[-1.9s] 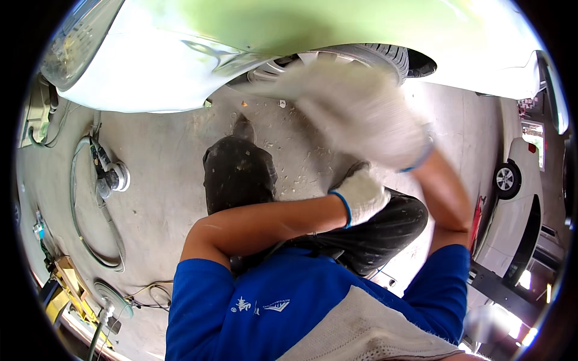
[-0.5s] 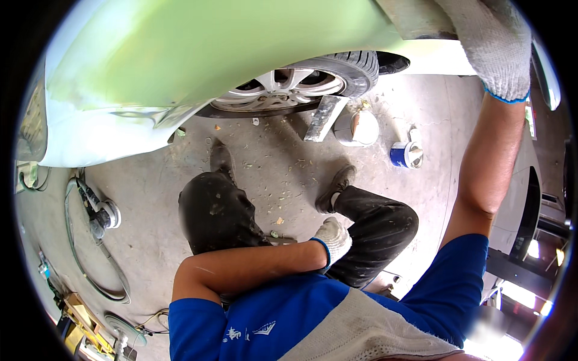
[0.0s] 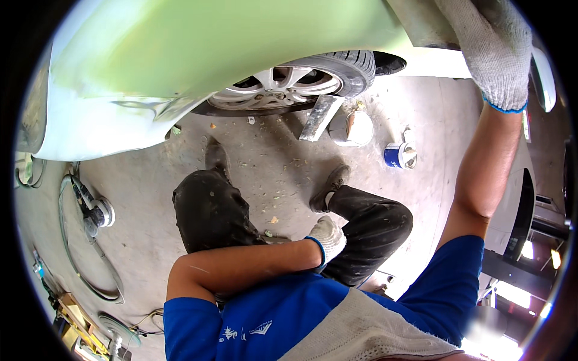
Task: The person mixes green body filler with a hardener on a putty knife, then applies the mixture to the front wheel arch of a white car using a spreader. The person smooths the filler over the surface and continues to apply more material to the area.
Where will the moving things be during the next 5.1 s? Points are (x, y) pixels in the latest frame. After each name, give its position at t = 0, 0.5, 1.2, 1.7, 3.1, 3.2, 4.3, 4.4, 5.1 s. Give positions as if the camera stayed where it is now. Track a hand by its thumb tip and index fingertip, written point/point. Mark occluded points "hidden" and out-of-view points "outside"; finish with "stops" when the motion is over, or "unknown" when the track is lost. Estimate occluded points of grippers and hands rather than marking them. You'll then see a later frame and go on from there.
rectangular filler spreader: (427, 23) (403, 17) (422, 19) (420, 17) (398, 15) (397, 14) (391, 19) (376, 16) (365, 17)
right hand: (452, 17)/outside (441, 7)/outside (448, 15)/outside (447, 7)/outside (433, 3)/outside (431, 1)/outside (420, 1)/outside outside outside

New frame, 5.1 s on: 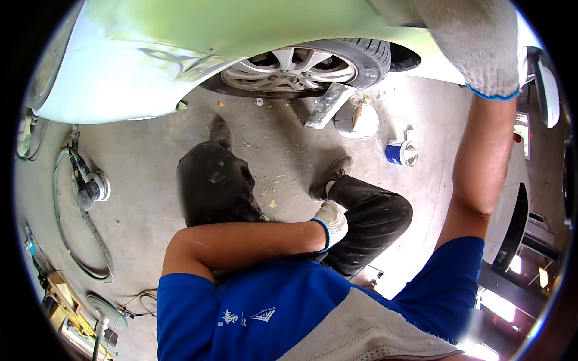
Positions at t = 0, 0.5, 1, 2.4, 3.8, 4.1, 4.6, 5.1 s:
rectangular filler spreader: (399, 13) (406, 68) (386, 186) (349, 173) (348, 171) (352, 168) (440, 44) (452, 19)
left hand: (335, 229)/(331, 226) (350, 215)/(350, 213) (355, 151)/(352, 128) (319, 47)/outside (328, 49)/outside (333, 72)/(356, 17) (345, 155)/(341, 144) (345, 177)/(346, 168)
right hand: outside (422, 73)/(407, 37) (393, 185)/(388, 167) (357, 172)/(352, 155) (355, 169)/(351, 155) (364, 165)/(362, 147) (453, 30)/(455, 7) (455, 6)/outside

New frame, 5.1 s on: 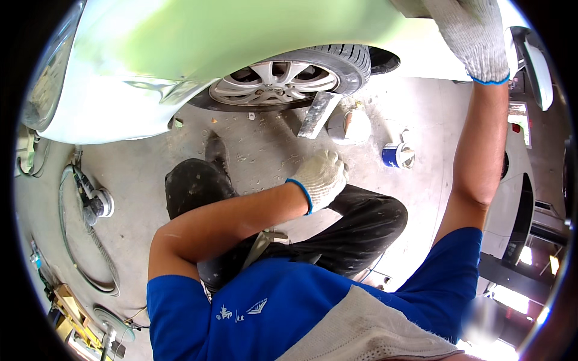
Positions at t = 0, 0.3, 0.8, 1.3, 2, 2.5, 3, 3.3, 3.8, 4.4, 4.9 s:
rectangular filler spreader: (413, 8) (413, 5) (406, 6) (393, 3) outside (389, 112) (381, 177) (357, 180) (351, 178) (346, 179) (339, 178)
left hand: (334, 183)/(334, 173) (338, 186)/(337, 177) (338, 184)/(337, 177) (337, 187)/(338, 180) (338, 191)/(337, 185) (337, 184)/(337, 174) (337, 120)/(345, 95) (267, 87)/(278, 34) (345, 30)/outside (388, 31)/(428, 9) unknown
right hand: outside outside outside outside outside outside (389, 176)/(390, 157) (367, 180)/(369, 162) (358, 184)/(358, 169) (352, 186)/(352, 171) (347, 187)/(346, 170)

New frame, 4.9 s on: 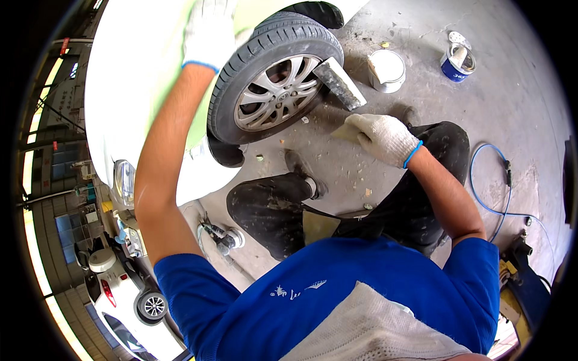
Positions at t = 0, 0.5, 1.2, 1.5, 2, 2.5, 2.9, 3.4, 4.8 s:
rectangular filler spreader: (349, 133) (348, 131) (351, 136) (352, 131) (351, 132) (349, 131) (351, 132) (358, 132) (357, 222)
wide triangular putty knife: (318, 227) (318, 227) (318, 227) (318, 227) (318, 227) (318, 227) (318, 227) (318, 227) (310, 153)
right hand: (363, 135)/(353, 121) (362, 134)/(352, 119) (363, 135)/(353, 122) (363, 130)/(356, 120) (360, 129)/(354, 120) (358, 129)/(349, 120) (362, 131)/(353, 121) (369, 131)/(362, 122) (359, 215)/(348, 203)

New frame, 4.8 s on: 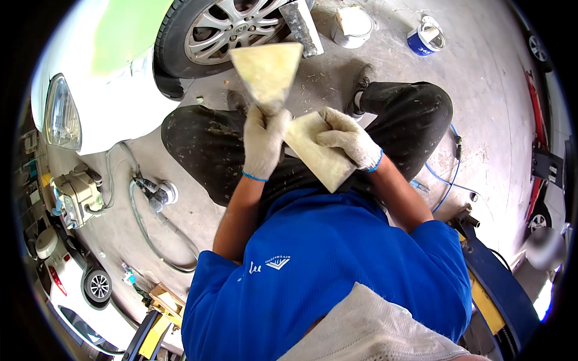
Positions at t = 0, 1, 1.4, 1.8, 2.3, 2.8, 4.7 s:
rectangular filler spreader: (318, 151) (281, 128) (222, 174) (212, 178) (207, 177) (209, 177) (210, 159)
wide triangular putty knife: (266, 76) (253, 71) (183, 139) (166, 155) (162, 153) (166, 160) (157, 146)
white can of green body filler: (351, 28) (351, 28) (351, 28) (353, 24) (351, 32) (348, 59) (343, 67)
round metal can lid: (354, 22) (354, 22) (354, 22) (356, 22) (355, 29) (353, 57) (303, 97)
small white hardener tube: (342, 21) (342, 21) (342, 21) (341, 17) (347, 10) (348, 37) (326, 122)
left hand: (282, 111)/(276, 103) (251, 106)/(256, 103) (188, 161)/(193, 157) (183, 165)/(186, 165) (178, 161)/(181, 164) (180, 168)/(188, 170) (179, 161)/(187, 156)
right hand: (320, 141)/(308, 129) (297, 109)/(293, 107) (320, 28)/(322, 24) (336, 28)/(347, 17) (350, 18)/(354, 11) (350, 46)/(356, 39) (304, 98)/(307, 91)

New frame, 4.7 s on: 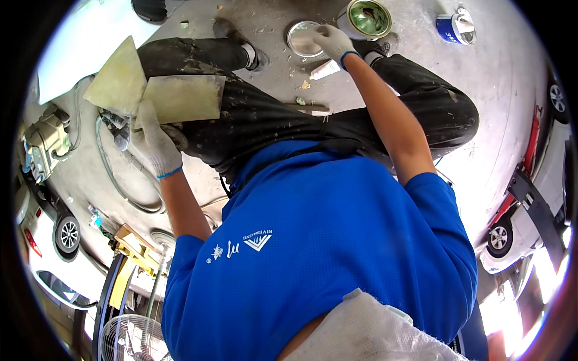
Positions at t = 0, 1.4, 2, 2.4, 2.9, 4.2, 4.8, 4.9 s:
rectangular filler spreader: (184, 98) (366, 24) (386, 19) outside outside outside (365, 22) (361, 21)
wide triangular putty knife: (120, 82) (94, 103) (99, 85) outside outside outside outside outside
left hand: (144, 102)/(155, 95) (124, 112)/(140, 110) (131, 93)/(141, 85) (266, 4)/(256, 2) (357, 2)/outside outside (270, 8)/(254, 11) (272, 9)/(255, 11)
right hand: (309, 40)/(314, 33) (365, 26)/(360, 24) (386, 19)/(383, 12) (442, 10)/outside (468, 19)/outside outside (373, 21)/(369, 17) (369, 22)/(365, 20)

